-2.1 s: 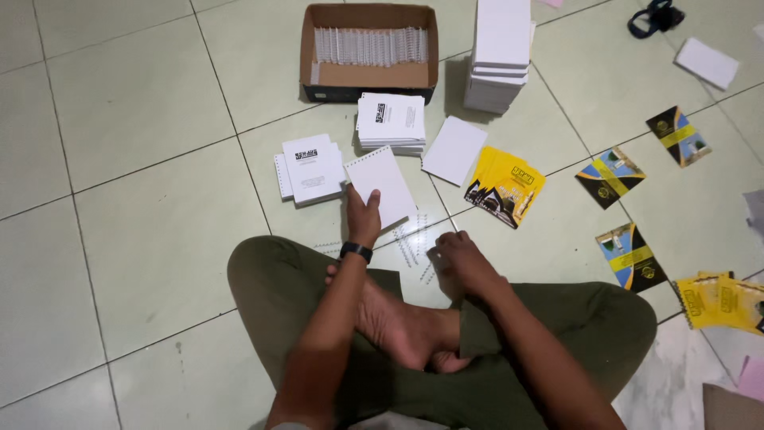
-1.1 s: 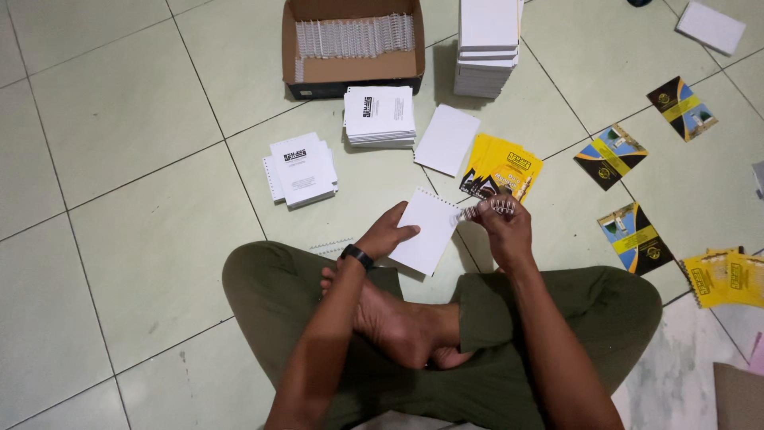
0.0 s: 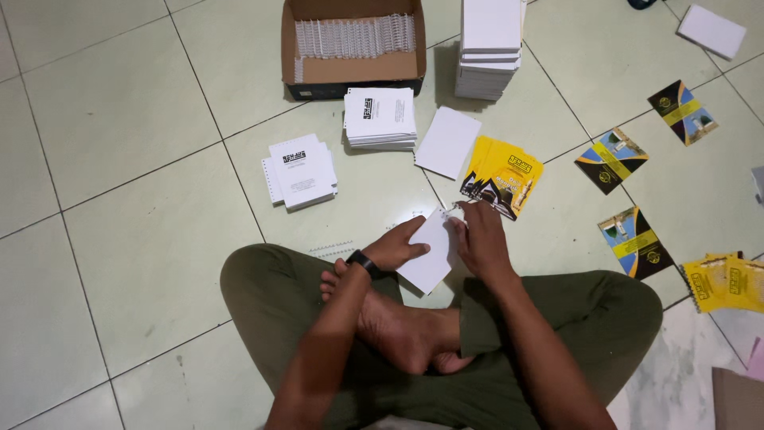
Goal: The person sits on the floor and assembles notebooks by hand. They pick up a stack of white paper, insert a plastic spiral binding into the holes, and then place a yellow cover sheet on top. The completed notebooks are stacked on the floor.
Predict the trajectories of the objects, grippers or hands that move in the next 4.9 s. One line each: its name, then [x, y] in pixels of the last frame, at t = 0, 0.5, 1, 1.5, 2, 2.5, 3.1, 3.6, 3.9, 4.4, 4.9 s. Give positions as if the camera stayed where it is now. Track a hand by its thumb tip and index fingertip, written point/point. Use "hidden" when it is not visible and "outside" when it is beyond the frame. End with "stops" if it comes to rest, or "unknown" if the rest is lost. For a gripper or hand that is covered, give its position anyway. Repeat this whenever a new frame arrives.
white spiral binding: [460, 208] [462, 223] [467, 236] [462, 234] [461, 231] [461, 231] [457, 224] [454, 220] stops
right hand: [454, 219]/[458, 205] [448, 222]/[454, 215] [446, 238]/[451, 231] [449, 226]/[453, 224] [450, 222]/[448, 223] [456, 221]/[455, 223] [454, 222]/[460, 225] [452, 222]/[457, 223] [455, 224]/[461, 227] [467, 223]/[466, 232] [467, 223]/[469, 226]

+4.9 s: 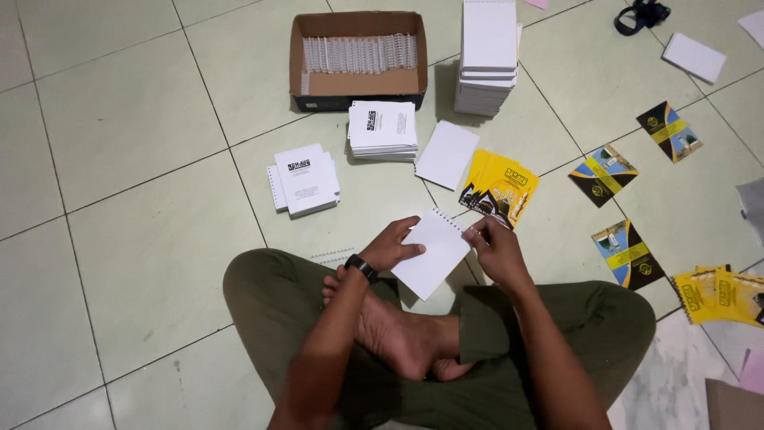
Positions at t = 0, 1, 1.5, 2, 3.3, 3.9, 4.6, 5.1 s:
white punched paper stack: [430, 254] [430, 260] [433, 256] [431, 256] [435, 269] [433, 260] [433, 251] [441, 199]
white spiral binding: [452, 223] [453, 228] [455, 226] [452, 225] [460, 236] [458, 230] [455, 219] [455, 186]
left hand: [428, 249]/[427, 223] [433, 259]/[436, 232] [431, 254]/[435, 236] [430, 253]/[434, 234] [431, 262]/[444, 239] [429, 257]/[437, 238] [431, 247]/[433, 226] [426, 208]/[420, 191]
right hand: [467, 231]/[469, 234] [456, 232]/[460, 230] [462, 237]/[468, 235] [461, 237]/[467, 226] [454, 238]/[460, 232] [457, 243]/[466, 240] [457, 226]/[461, 220] [447, 206]/[477, 166]

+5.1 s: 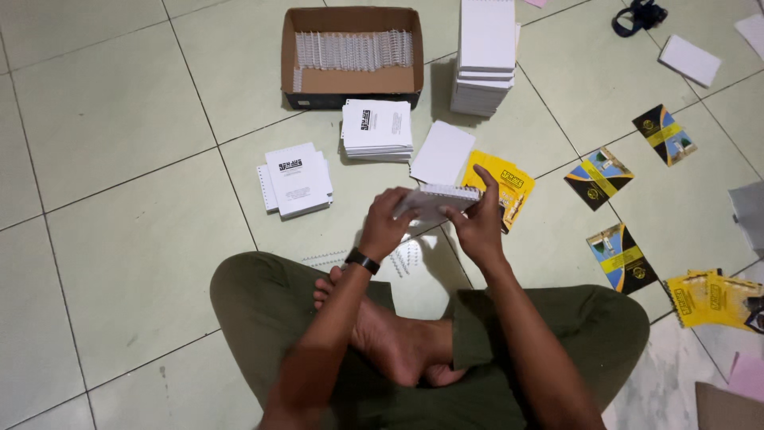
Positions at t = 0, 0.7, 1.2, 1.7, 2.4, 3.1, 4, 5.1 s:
white punched paper stack: [437, 203] [425, 186] [493, 35] stops
white spiral binding: [451, 190] [435, 165] outside outside stops
white paper stack with printed title: [296, 178] [296, 178] [296, 178] [296, 178] [293, 178] [380, 151] [391, 187] [399, 184]
left hand: [421, 212]/[415, 194] [403, 196]/[404, 187] [402, 200]/[406, 197] [400, 199]/[405, 201] [396, 197]/[401, 199] [361, 186]/[365, 189] [383, 195]/[374, 178] [383, 191]/[381, 184]
right hand: [443, 209]/[473, 169] [422, 200]/[433, 186] [503, 50]/[508, 32] [398, 114]/[398, 93] [290, 188]/[311, 173] [358, 167]/[379, 147] [407, 194]/[414, 177] [409, 195]/[417, 181]

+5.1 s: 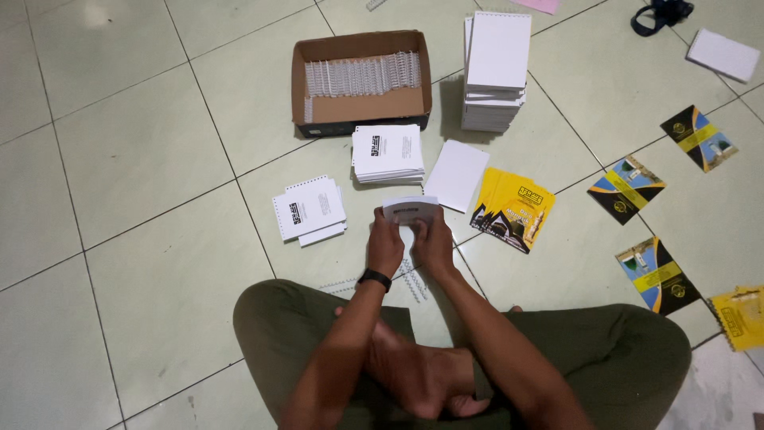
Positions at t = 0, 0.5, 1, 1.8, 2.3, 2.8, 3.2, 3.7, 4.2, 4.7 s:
white paper stack with printed title: [409, 210] [409, 210] [408, 213] [414, 227] [417, 228] [410, 233] [387, 223] [391, 224] [386, 223] [398, 212]
yellow cover sheet: [522, 215] [522, 215] [522, 215] [523, 206] [460, 188] [410, 219] [387, 218] [391, 220] [407, 205] hidden
blank white cover sheet: [456, 176] [456, 176] [456, 176] [456, 176] [456, 176] [456, 176] [451, 172] [451, 175] [378, 222] [394, 216]
left hand: [393, 220]/[391, 212] [395, 222]/[387, 208] [402, 222]/[393, 210] [408, 234]/[400, 220] [408, 234]/[402, 220] [379, 216]/[399, 212] [378, 222]/[363, 210] [382, 218]/[361, 210] [366, 220]/[373, 211] [384, 226]/[367, 209]
right hand: [420, 222]/[427, 208] [418, 222]/[435, 188] [417, 225]/[425, 206] [511, 237]/[509, 222] [478, 240]/[466, 226] [412, 261]/[402, 243] [439, 209]/[450, 179] [463, 181]/[458, 163] [391, 257]/[384, 241] [406, 225]/[413, 204]

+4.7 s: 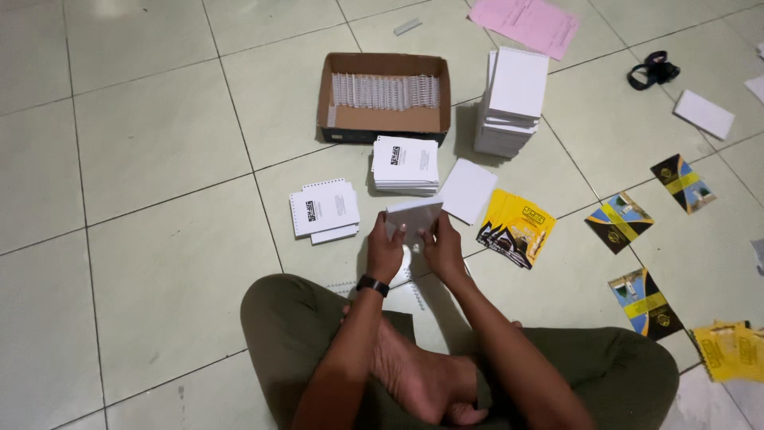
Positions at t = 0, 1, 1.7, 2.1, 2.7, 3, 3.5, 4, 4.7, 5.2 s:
white paper stack with printed title: [413, 219] [407, 218] [414, 223] [414, 240] [389, 232] [407, 239] [425, 257] [427, 262] [437, 280] [438, 286]
blank white cover sheet: [413, 221] [407, 222] [414, 223] [415, 241] [390, 234] [407, 240] [425, 258] [428, 263] [438, 281] [439, 287]
white spiral binding: hidden hidden hidden hidden [436, 271] [455, 264] [451, 255] [465, 260] [462, 257] [461, 254]
left hand: [404, 228]/[387, 212] [402, 232]/[389, 209] [408, 233]/[393, 216] [410, 240]/[395, 226] [388, 233]/[368, 223] [403, 238]/[388, 225] [420, 255]/[416, 243] [424, 260]/[420, 251] [437, 274]/[433, 264] [441, 282]/[439, 270]
right hand: [424, 231]/[431, 211] [423, 228]/[437, 198] [427, 239]/[431, 222] [427, 257]/[434, 235] [436, 275]/[442, 269] [460, 264]/[465, 251] [466, 261]/[470, 245] [468, 263]/[461, 249] [468, 264]/[478, 233] [465, 264]/[464, 244]

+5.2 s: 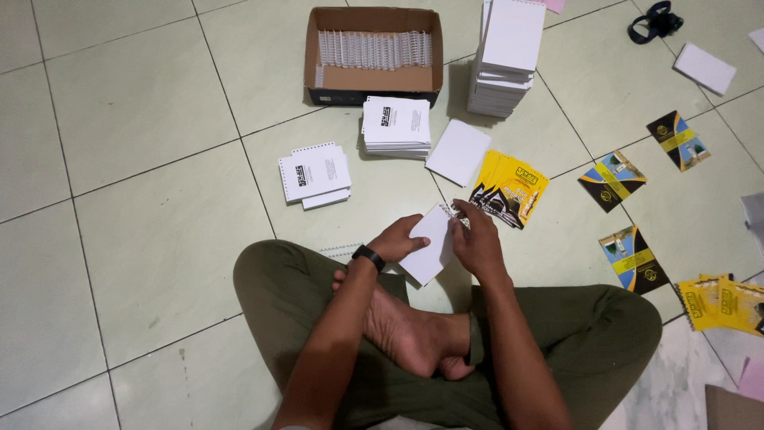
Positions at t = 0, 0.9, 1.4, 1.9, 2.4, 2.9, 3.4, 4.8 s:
white paper stack with printed title: [430, 245] [431, 250] [434, 253] [436, 255] [439, 263] [438, 263] [437, 260] [432, 252]
blank white cover sheet: [430, 245] [431, 250] [434, 253] [436, 255] [439, 263] [438, 263] [437, 260] [432, 252]
white spiral binding: [452, 213] [459, 221] [459, 226] [464, 234] [473, 247] [471, 244] [464, 235] [458, 224]
left hand: [432, 241]/[430, 230] [439, 247]/[435, 225] [434, 251]/[436, 238] [438, 251]/[440, 235] [438, 263]/[443, 246] [439, 262]/[444, 245] [438, 261]/[443, 242] [439, 249]/[442, 235]
right hand: [456, 222]/[455, 202] [455, 225]/[456, 209] [452, 230]/[457, 213] [457, 232]/[458, 215] [455, 224]/[454, 222] [454, 227]/[456, 226] [455, 224]/[457, 227] [462, 219]/[462, 229]

